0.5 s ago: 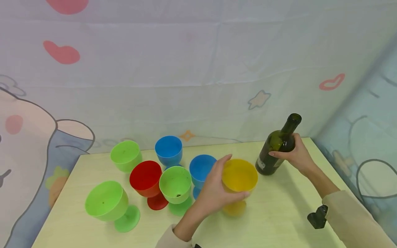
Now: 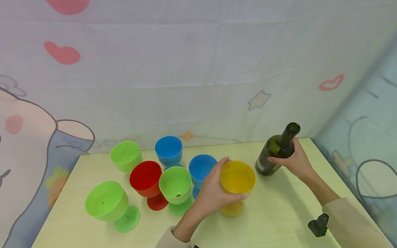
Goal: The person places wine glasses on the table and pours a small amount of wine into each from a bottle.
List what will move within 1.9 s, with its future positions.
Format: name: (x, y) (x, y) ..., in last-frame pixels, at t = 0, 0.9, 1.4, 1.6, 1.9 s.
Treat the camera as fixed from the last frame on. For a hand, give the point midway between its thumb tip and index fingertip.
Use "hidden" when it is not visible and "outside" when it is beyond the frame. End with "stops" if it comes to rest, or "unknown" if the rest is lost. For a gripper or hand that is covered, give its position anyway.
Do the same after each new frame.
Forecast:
dark green wine bottle: (277, 150) (279, 155) (285, 162) (287, 162) (284, 159)
right hand: (270, 146) (272, 149) (276, 155) (277, 157) (277, 160)

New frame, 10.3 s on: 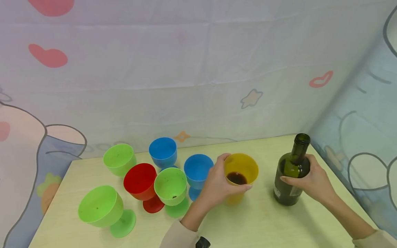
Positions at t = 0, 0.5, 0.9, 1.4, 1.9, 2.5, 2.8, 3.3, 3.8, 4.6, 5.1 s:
yellow plastic goblet: (239, 176) (239, 173) (237, 168) (238, 160) (237, 153) (235, 149) stops
left hand: (236, 166) (236, 163) (234, 158) (235, 151) (233, 144) (230, 142) (230, 142) (232, 144) (235, 147) (213, 153) (202, 158)

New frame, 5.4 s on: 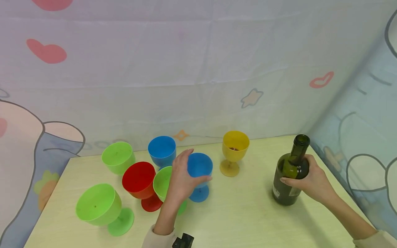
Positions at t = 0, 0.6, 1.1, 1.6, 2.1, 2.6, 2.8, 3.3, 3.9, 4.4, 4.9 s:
dark green wine bottle: (291, 173) (291, 173) (290, 173) (288, 174) (287, 173) (287, 174) (287, 174) (285, 176) (276, 176) (284, 181) (288, 182)
blue plastic goblet: (199, 173) (200, 173) (200, 173) (202, 175) (205, 174) (213, 174) (215, 174) (218, 176) (219, 182) stops
left hand: (200, 160) (199, 162) (199, 163) (201, 163) (205, 164) (212, 165) (214, 165) (216, 167) (217, 171) stops
right hand: (284, 164) (283, 165) (283, 165) (280, 165) (279, 165) (278, 166) (278, 167) (276, 168) (271, 174) (271, 177) (271, 178)

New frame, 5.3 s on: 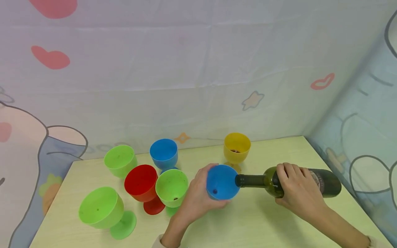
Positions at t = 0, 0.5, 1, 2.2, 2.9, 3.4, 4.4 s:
dark green wine bottle: (292, 182) (294, 179) (295, 175) (301, 169) stops
right hand: (272, 180) (272, 176) (273, 174) (275, 169) stops

